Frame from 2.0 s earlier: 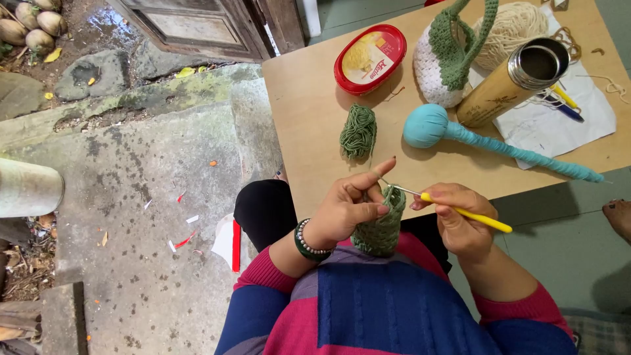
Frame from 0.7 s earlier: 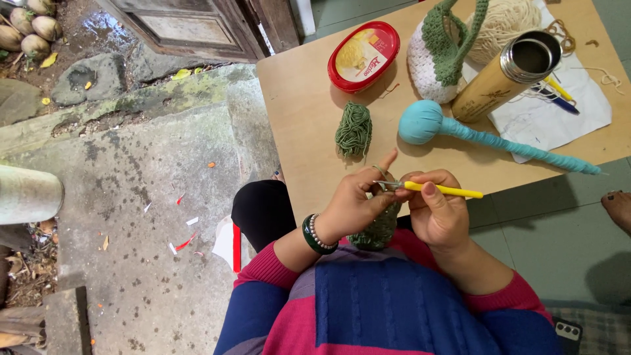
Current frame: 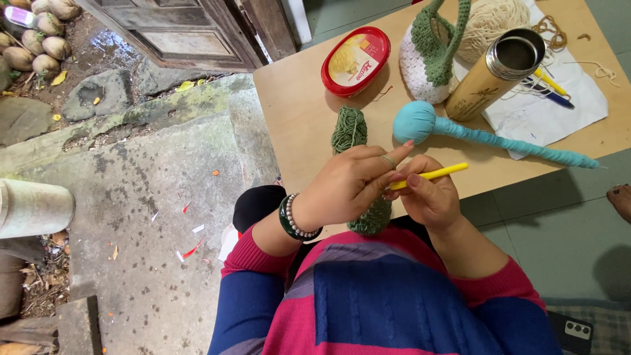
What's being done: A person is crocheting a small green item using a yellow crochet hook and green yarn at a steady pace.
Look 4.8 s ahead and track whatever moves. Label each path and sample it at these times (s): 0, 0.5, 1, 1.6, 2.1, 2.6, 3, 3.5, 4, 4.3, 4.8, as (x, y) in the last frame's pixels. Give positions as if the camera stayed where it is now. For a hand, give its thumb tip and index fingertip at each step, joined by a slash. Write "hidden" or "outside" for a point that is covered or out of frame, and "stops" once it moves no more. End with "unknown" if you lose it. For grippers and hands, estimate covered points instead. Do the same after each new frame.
yellow crochet hook: (420, 177) (417, 161) (410, 163) (398, 156) (408, 157) (418, 171) (416, 211) (422, 164) (423, 161) (424, 157) (424, 163)
small green crochet piece: (373, 214) (376, 179) (369, 220) (362, 208) (369, 194) (373, 205) (374, 212) (380, 225) (352, 212) (355, 214) (354, 209)
left hand: (395, 173)/(409, 149) (365, 179)/(344, 116) (372, 189)/(351, 131) (352, 184)/(350, 185) (368, 196)/(363, 167) (385, 201)/(376, 146) (379, 193)/(372, 152) (374, 197)/(375, 161) (361, 190)/(359, 158) (364, 188)/(357, 152) (356, 182)/(350, 149)
right hand: (411, 176)/(402, 177) (408, 156)/(400, 150) (397, 158)/(391, 156) (387, 156)/(379, 158) (402, 154)/(393, 153) (402, 169)/(399, 166) (389, 197)/(389, 191) (416, 161)/(410, 162) (411, 165)/(405, 164) (414, 158)/(408, 159) (407, 163)/(404, 161)

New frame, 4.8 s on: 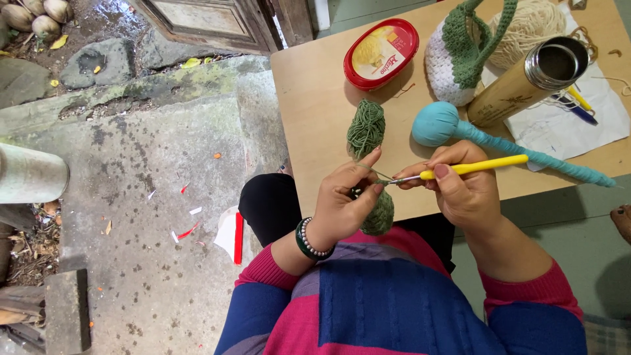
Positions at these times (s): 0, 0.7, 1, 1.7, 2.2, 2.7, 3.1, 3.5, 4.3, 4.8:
yellow crochet hook: (456, 171) (447, 191) (413, 229) (432, 232) (446, 188) (440, 215) (406, 213) (408, 213) (409, 227) (411, 224)
small green crochet piece: (376, 211) (382, 206) (385, 202) (373, 207) (381, 211) (374, 202) (376, 200) (382, 205) (374, 225) (382, 229)
left hand: (380, 183)/(377, 149) (382, 184)/(378, 152) (380, 185)/(368, 147) (376, 188)/(387, 150) (379, 181)/(378, 141) (381, 187)/(386, 148) (383, 185)/(377, 142) (381, 191)/(360, 138) (380, 193)/(363, 135) (387, 198)/(360, 134)
right hand: (437, 168)/(434, 167) (417, 179)/(419, 178) (389, 202)/(389, 193) (407, 227)/(404, 224) (435, 182)/(429, 181) (418, 209)/(413, 201) (388, 204)/(386, 201) (390, 208)/(385, 203) (394, 215)/(386, 222) (397, 209)/(389, 215)

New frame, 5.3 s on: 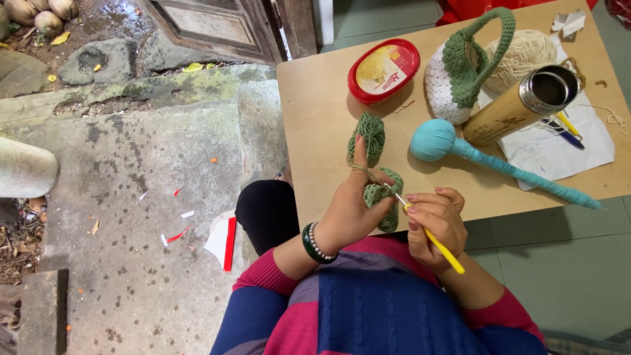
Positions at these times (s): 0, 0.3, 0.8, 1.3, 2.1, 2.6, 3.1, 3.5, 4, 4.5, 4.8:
yellow crochet hook: (425, 229) (425, 213) (421, 222) (448, 206) (448, 190) (437, 167) (430, 174) (447, 181) (429, 208) (448, 198) (428, 201)
small green crochet piece: (385, 200) (388, 228) (393, 206) (377, 228) (383, 213) (381, 213) (383, 224) (391, 220) (392, 218) (388, 226) (386, 211)
left hand: (392, 199)/(359, 139) (402, 208)/(378, 141) (397, 196)/(368, 137) (399, 199)/(383, 138) (397, 197)/(391, 140) (394, 194)/(402, 147) (398, 201)/(381, 140) (406, 199)/(379, 134) (401, 193)/(362, 141) (402, 200)/(365, 136) (390, 185)/(386, 156)
right hand: (408, 223)/(406, 216) (408, 204)/(406, 199) (407, 212)/(408, 202) (434, 195)/(429, 192) (433, 182)/(431, 177) (419, 160)/(421, 174) (435, 166)/(421, 170) (442, 175)/(440, 173) (413, 194)/(413, 189) (435, 189)/(435, 188) (413, 185)/(412, 186)

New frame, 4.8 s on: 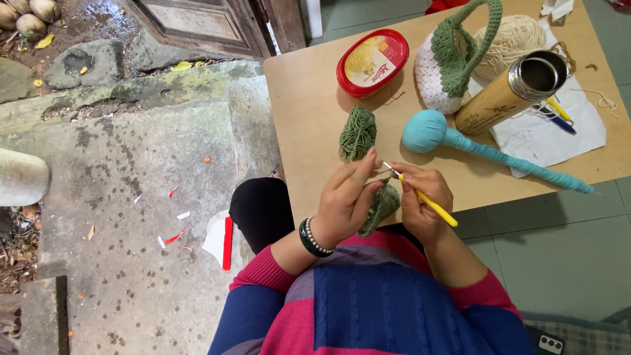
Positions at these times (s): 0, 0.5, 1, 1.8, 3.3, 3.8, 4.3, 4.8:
yellow crochet hook: (421, 195) (443, 182) (433, 180) (475, 184) (417, 192) (421, 188) stops
small green crochet piece: (380, 207) (392, 171) (375, 181) (369, 167) (374, 182) (369, 183) stops
left hand: (382, 181)/(376, 152) (344, 186)/(338, 184) (383, 199)/(376, 164) (416, 207)/(412, 179) (367, 212)/(366, 187) (330, 225)/(302, 190) (292, 243)/(303, 248) (297, 243)/(280, 261)
right hand: (406, 180)/(405, 180) (423, 169)/(422, 167) (417, 170)/(415, 169) (462, 175)/(459, 172) (409, 184)/(420, 160) (427, 223)/(462, 204) (412, 241)/(442, 225) (448, 229)/(449, 241)

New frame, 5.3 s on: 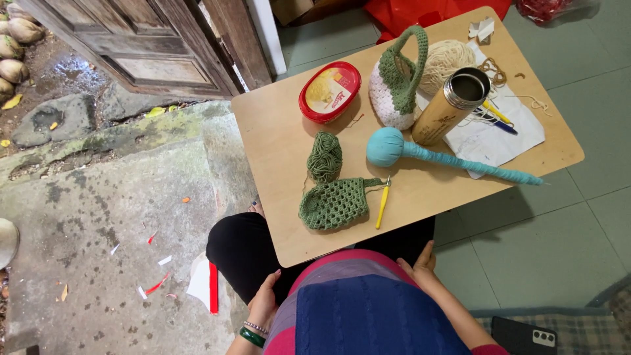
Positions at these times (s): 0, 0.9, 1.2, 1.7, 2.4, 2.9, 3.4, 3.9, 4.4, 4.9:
left hand: (279, 271)/(267, 290) (279, 276)/(264, 296) (279, 275)/(276, 282) (280, 276)/(276, 287) (280, 277)/(266, 295) (281, 275)/(263, 295) (279, 275)/(276, 280) (278, 275)/(258, 298) stops
right hand: (397, 257)/(433, 240) (365, 244)/(395, 222) stops

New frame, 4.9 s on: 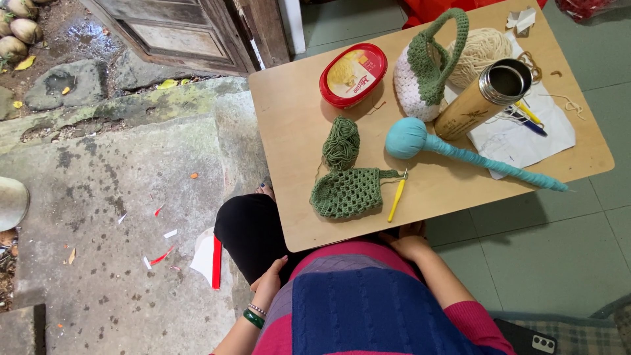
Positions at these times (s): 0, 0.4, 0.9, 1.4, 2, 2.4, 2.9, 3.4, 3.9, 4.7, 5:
yellow crochet hook: (398, 195) (398, 195) (398, 195) (398, 195) (398, 195) (398, 195) (398, 195) (402, 191) (398, 193) (394, 183) (395, 179)
small green crochet piece: (347, 192) (347, 192) (347, 192) (347, 192) (347, 192) (347, 192) (347, 192) (338, 195) (335, 200) (347, 215) (357, 199)
left hand: (286, 259)/(266, 278) (285, 257)/(265, 277) (285, 257)/(263, 275) (285, 256)/(260, 278) (286, 255)/(260, 276) (286, 256)/(273, 270) (249, 225)/(230, 211) (391, 192)/(394, 175) (387, 191)/(389, 182) (366, 192)/(371, 194) (391, 259)/(405, 234)
right hand: (379, 234)/(406, 216) (379, 232)/(406, 214) (378, 231)/(404, 212) (378, 232)/(404, 213) (378, 231)/(405, 215) (379, 231)/(405, 214) (436, 247)/(434, 252) (393, 193)/(408, 195) (395, 194)/(402, 191) (380, 183)/(384, 177) (381, 181)/(384, 173)

